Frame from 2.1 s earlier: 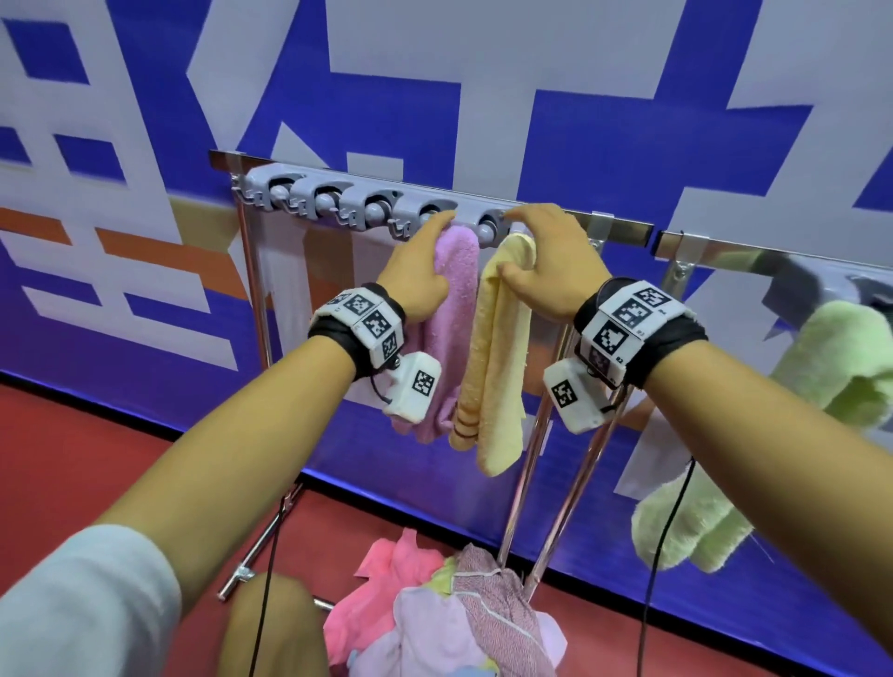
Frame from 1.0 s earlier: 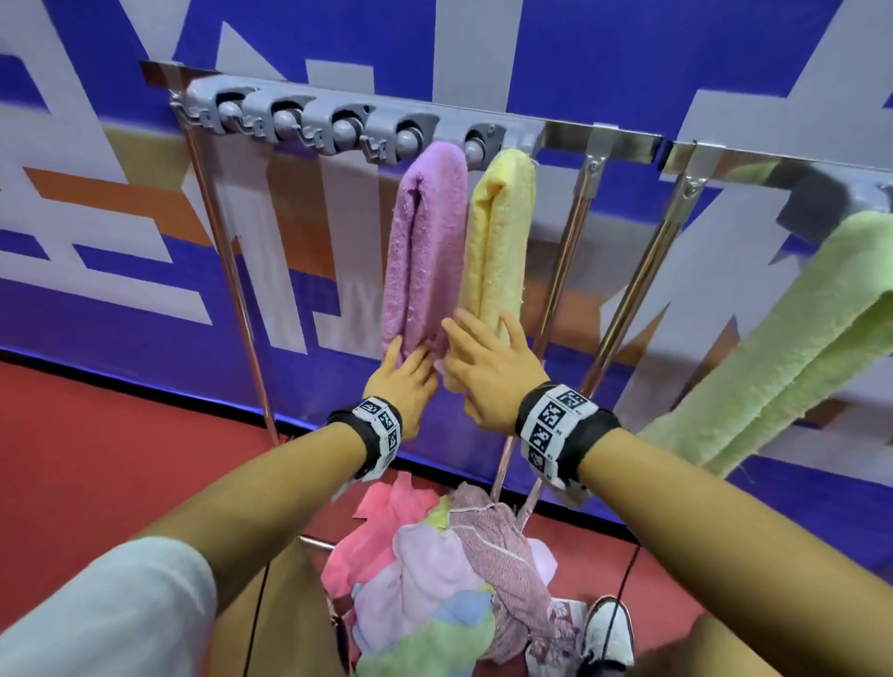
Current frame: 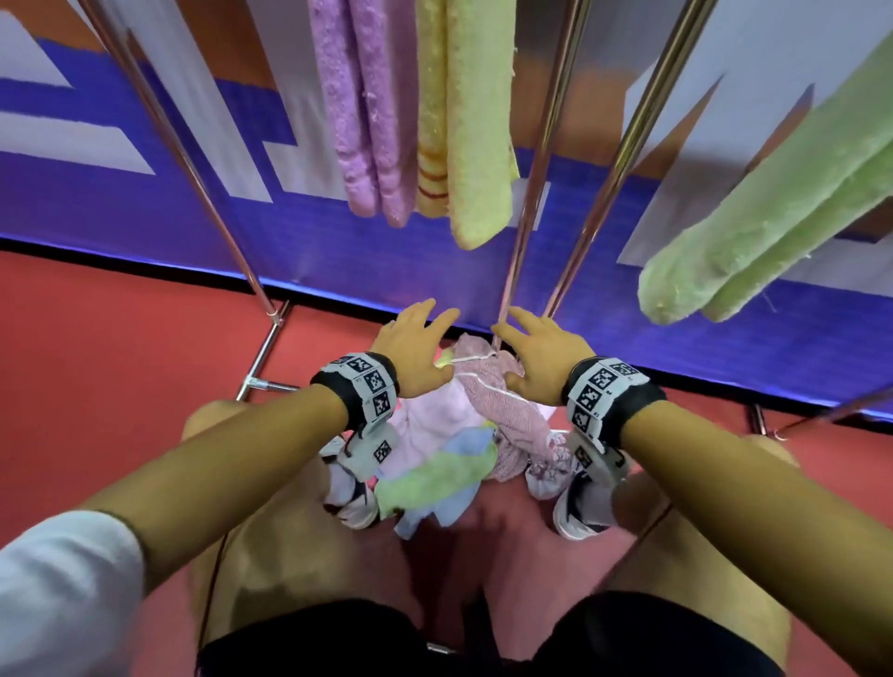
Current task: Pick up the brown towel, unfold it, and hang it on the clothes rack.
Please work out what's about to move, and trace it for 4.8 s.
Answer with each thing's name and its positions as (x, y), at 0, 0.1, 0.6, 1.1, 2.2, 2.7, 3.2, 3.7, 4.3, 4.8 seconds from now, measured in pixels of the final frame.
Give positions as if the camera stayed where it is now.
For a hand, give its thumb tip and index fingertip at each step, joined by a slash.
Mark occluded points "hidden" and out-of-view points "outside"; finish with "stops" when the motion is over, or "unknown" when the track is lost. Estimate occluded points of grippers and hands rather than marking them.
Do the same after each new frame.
pinkish-brown patterned towel: (491, 391) (491, 391) (491, 391) (491, 391) (461, 394) (442, 410) (497, 540) (457, 497) (478, 505) (462, 463)
left hand: (451, 366)/(452, 307) (457, 369)/(454, 313) (429, 365)/(415, 341) (427, 382)/(421, 365) (451, 405)/(452, 407) (401, 331)/(407, 334) (484, 446)/(497, 366) (474, 390)/(462, 401) (472, 433)/(496, 418) (440, 370)/(439, 391)
right hand: (508, 375)/(496, 323) (508, 381)/(501, 331) (483, 397)/(486, 380) (460, 401)/(462, 386) (462, 413)/(452, 392) (497, 438)/(515, 441) (463, 415)/(478, 414) (466, 439)/(476, 422) (488, 438)/(494, 433) (489, 424)/(496, 441)

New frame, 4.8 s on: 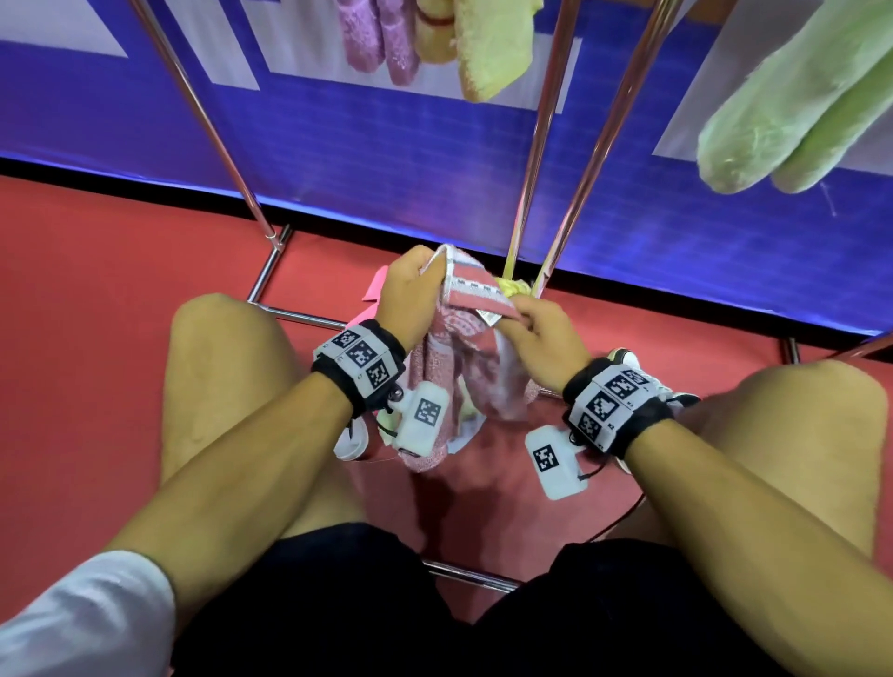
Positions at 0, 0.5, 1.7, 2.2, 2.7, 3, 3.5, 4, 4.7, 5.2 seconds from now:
pinkish-brown patterned towel: (467, 342) (468, 371) (465, 356) (470, 360) (474, 358) (476, 357) (467, 346) (456, 335) (463, 333) (463, 337)
left hand: (445, 255)/(444, 278) (457, 276)/(444, 317) (463, 289)/(480, 292) (478, 290)/(487, 301) (483, 293)/(490, 294) (488, 317)/(487, 303) (462, 286)/(465, 277) (418, 265)/(430, 258) (414, 257)/(420, 257) (414, 268)/(418, 273)
right hand: (500, 319)/(507, 335) (478, 341)/(510, 356) (508, 321)/(485, 307) (487, 303)/(484, 312) (487, 298)/(488, 305) (481, 297)/(501, 310) (506, 319)/(513, 320) (521, 295)/(525, 299) (527, 270)/(535, 284) (532, 274)/(539, 286)

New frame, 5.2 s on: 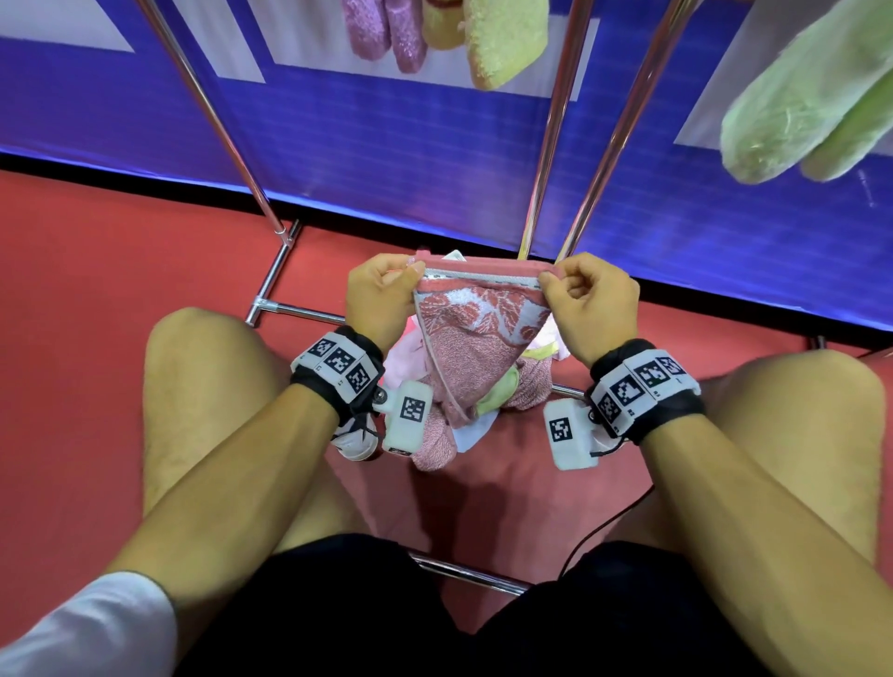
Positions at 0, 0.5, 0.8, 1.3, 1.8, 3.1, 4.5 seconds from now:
pinkish-brown patterned towel: (472, 338) (482, 344) (481, 353) (484, 354) (487, 357) (489, 340) outside
left hand: (420, 267)/(424, 271) (472, 291)/(462, 290) (497, 299)/(492, 291) (484, 293)/(492, 284) (489, 301)/(496, 292) (485, 294)/(486, 278) unknown
right hand: (543, 273)/(551, 285) (530, 290)/(527, 287) (510, 305)/(497, 291) (509, 294)/(496, 289) (502, 295)/(502, 290) (506, 293)/(512, 279) unknown

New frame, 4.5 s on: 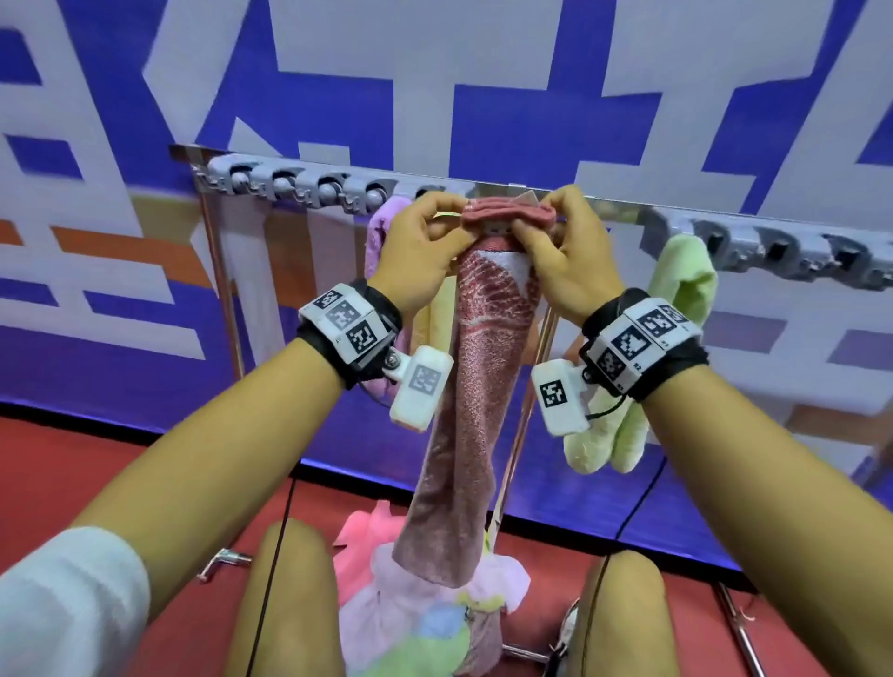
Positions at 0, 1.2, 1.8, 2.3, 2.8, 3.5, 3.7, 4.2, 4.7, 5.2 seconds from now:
pinkish-brown patterned towel: (472, 391) (403, 361) (397, 368) (373, 360) (273, 300) (182, 185) (162, 158) (230, 174) (266, 169) (281, 185)
left hand: (475, 231)/(472, 213) (466, 291)/(471, 309) (439, 307)/(446, 324) (433, 272)/(445, 291) (368, 246)/(388, 271) (258, 180)/(270, 190) (233, 177)/(253, 172) (320, 231)/(310, 186) (306, 204)/(317, 184) (327, 216)/(346, 180)
right hand: (514, 221)/(536, 220) (547, 247)/(558, 225) (466, 269)/(456, 296) (438, 281)/(427, 288) (373, 264)/(376, 271) (309, 180)/(301, 181) (301, 152)/(291, 152) (338, 168)/(333, 165) (346, 168)/(343, 168) (370, 194)/(359, 175)

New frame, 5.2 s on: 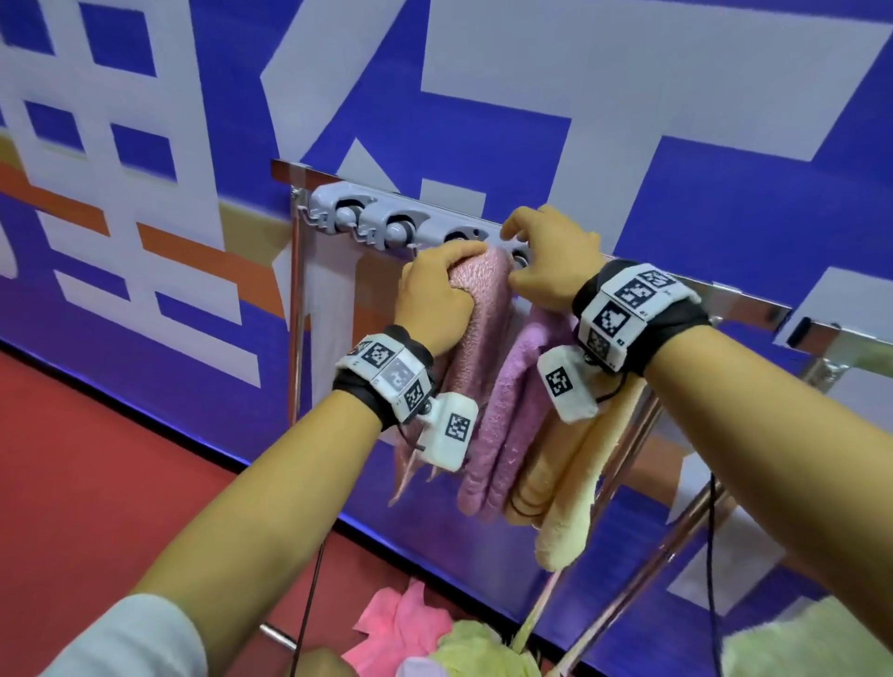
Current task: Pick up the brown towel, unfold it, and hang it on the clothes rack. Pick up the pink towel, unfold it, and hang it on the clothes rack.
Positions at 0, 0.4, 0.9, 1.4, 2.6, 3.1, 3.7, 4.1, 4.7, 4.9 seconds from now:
pinkish-brown patterned towel: (472, 349) (467, 367) (460, 375) (444, 365) (427, 509) stops
left hand: (453, 295)/(486, 247) (459, 308)/(496, 276) (456, 309)/(452, 267) (388, 357)/(380, 349) (445, 380)/(412, 321) (574, 425)/(560, 327) (546, 659)/(548, 558) outside/(501, 599) (446, 670)/(436, 603) (413, 665)/(399, 608)
right hand: (513, 270)/(502, 241) (510, 283)/(499, 245) (497, 292)/(449, 260) (482, 307)/(462, 278) (502, 317)/(509, 267) (593, 441)/(595, 353) outside/(598, 582) outside/(559, 627) outside/(478, 671) outside

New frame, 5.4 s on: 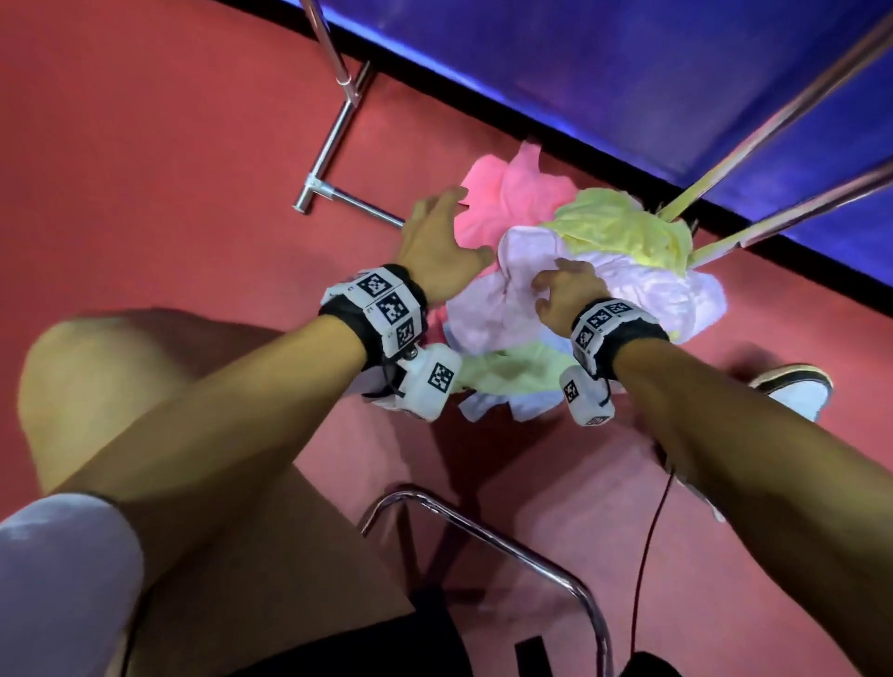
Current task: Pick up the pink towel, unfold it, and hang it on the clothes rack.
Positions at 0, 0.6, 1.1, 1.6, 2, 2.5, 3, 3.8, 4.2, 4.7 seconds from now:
light pink striped towel: (527, 290) (543, 297) (676, 410) (619, 510) (616, 484) (590, 543) (634, 516) (635, 441) (648, 450) (646, 507)
left hand: (486, 252)/(462, 193) (545, 312)/(545, 199) (628, 370)/(603, 333) (685, 447)/(682, 420) (535, 385)/(536, 404) (646, 482)/(625, 455) (596, 437)/(605, 437) (476, 329)/(475, 349) (496, 313)/(496, 319) (641, 407)/(654, 389)
right hand: (540, 303)/(534, 287) (541, 306)/(561, 291) (781, 387)/(764, 356) (660, 456)/(687, 383) (777, 426)/(781, 458) (581, 483)/(612, 390) (695, 436)/(723, 469) outside outside (713, 449)/(684, 437)

